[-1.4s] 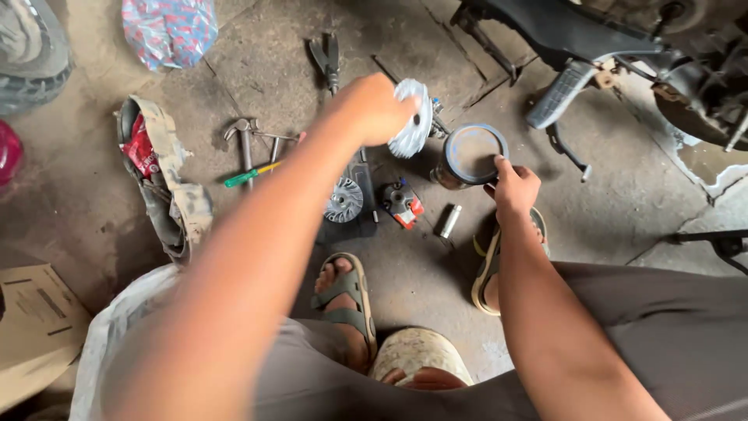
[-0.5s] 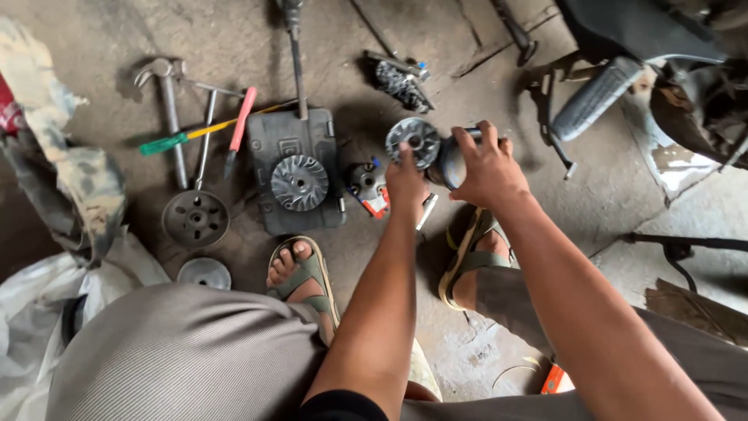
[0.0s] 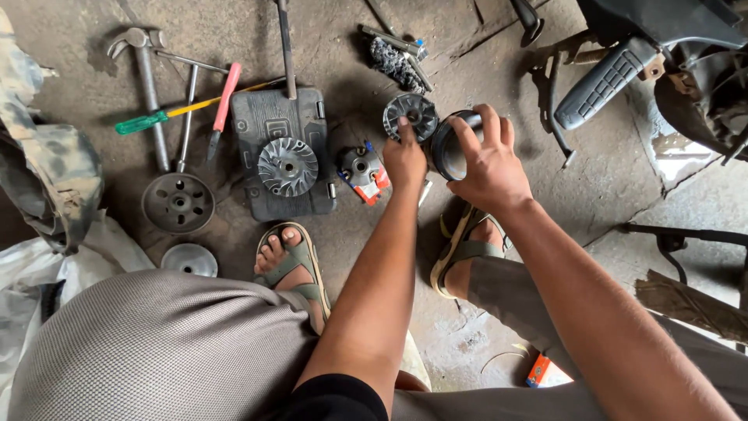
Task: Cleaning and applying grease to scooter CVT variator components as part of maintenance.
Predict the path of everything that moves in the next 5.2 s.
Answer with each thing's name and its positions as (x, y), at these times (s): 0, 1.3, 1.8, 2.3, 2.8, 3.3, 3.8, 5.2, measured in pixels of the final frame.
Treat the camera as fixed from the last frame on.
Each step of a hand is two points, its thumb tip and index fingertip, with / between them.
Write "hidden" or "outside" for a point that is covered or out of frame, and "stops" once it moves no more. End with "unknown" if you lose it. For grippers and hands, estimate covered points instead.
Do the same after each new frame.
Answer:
silver variator pulley: (410, 118) (388, 135) (398, 134) (364, 173) (367, 173) stops
round blue tin lid: (463, 145) (371, 226) stops
left hand: (406, 116)/(416, 150) (376, 128)/(385, 157) (388, 131)/(391, 160) (361, 174)/(362, 194) (361, 186)/(352, 200) (421, 184)/(394, 141) (444, 174)/(429, 120) (442, 168)/(425, 121)
right hand: (453, 192)/(449, 121) (490, 233)/(540, 222) (495, 203)/(517, 191) (505, 187)/(498, 159) (508, 161)/(479, 137) (490, 182)/(468, 145) (480, 167)/(461, 127) (439, 143)/(427, 137)

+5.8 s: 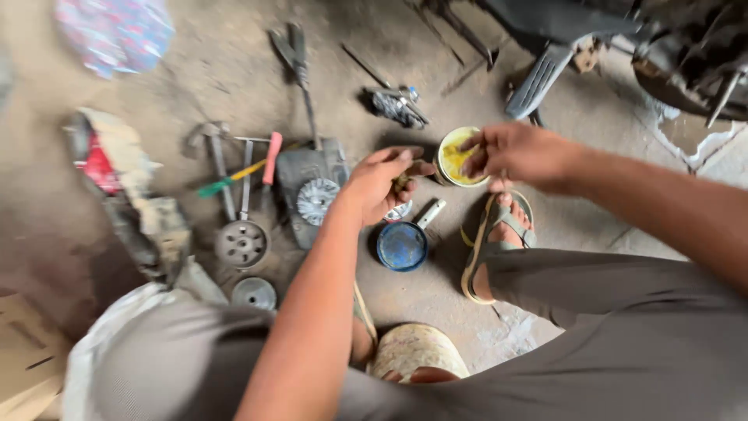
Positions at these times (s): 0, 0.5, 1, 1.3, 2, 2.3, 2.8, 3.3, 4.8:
small cream roller weight: hidden (430, 193) (425, 201) (420, 202) (449, 206) (453, 209) (444, 209) (435, 210) hidden
left hand: (408, 154)/(419, 152) (414, 196)/(435, 174) (414, 211)/(420, 195) (411, 210)/(415, 197) (453, 219)/(440, 195) (456, 224)/(448, 206) (450, 227)/(434, 204) (432, 224)/(437, 209) (386, 194)/(385, 197)
right hand: (488, 171)/(465, 151) (503, 279)/(550, 241) (474, 253)/(489, 236) (470, 248)/(486, 216) (508, 237)/(502, 186) (536, 194)/(493, 180) (553, 304)/(504, 197) (551, 349)/(513, 209) (556, 204)/(569, 164)

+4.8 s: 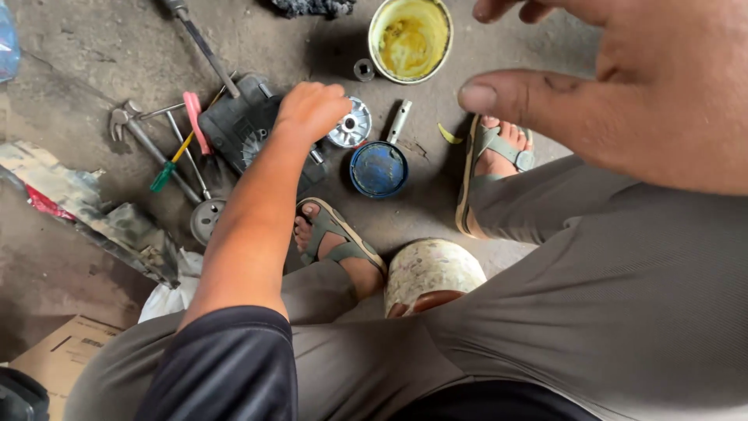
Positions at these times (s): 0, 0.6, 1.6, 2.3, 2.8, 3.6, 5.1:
small cream roller weight: hidden hidden (250, 197) (245, 198) (243, 209) (278, 232) hidden
left hand: (335, 109)/(337, 113) (334, 99)/(338, 103) (226, 199)/(257, 176) (242, 217)/(238, 141) (225, 230)/(218, 140) (262, 251)/(246, 146) (349, 130)/(340, 123)
right hand: (475, 105)/(491, 19) (465, 131)/(448, 12) (415, 94)/outside (320, 258)/(210, 223) (307, 262)/(212, 222) (291, 248)/(251, 237) (430, 90)/outside

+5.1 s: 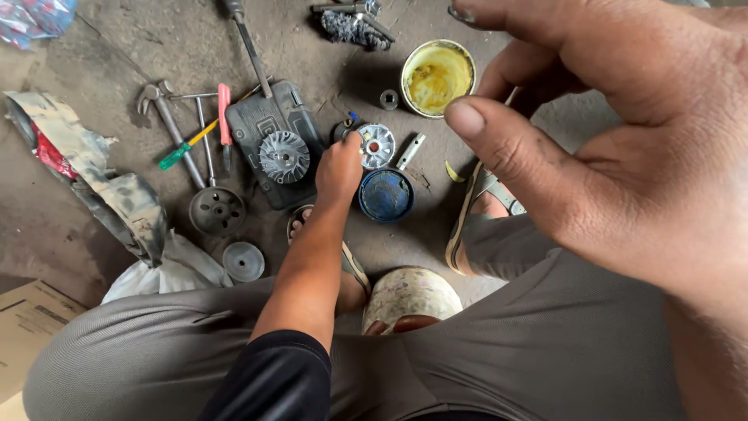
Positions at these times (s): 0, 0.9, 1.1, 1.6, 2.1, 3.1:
small cream roller weight: hidden hidden hidden hidden (292, 163) (286, 178)
left hand: (362, 154)/(354, 146) (364, 153)/(357, 146) (368, 140)/(355, 142) (296, 121)/(318, 104) (256, 159)/(298, 152) (247, 163)/(312, 184)
right hand: (473, 105)/(486, 21) (425, 114)/(432, 29) (442, 82)/(448, 12) outside/(414, 22) (379, 247)/(368, 215) (289, 259)/(294, 229)

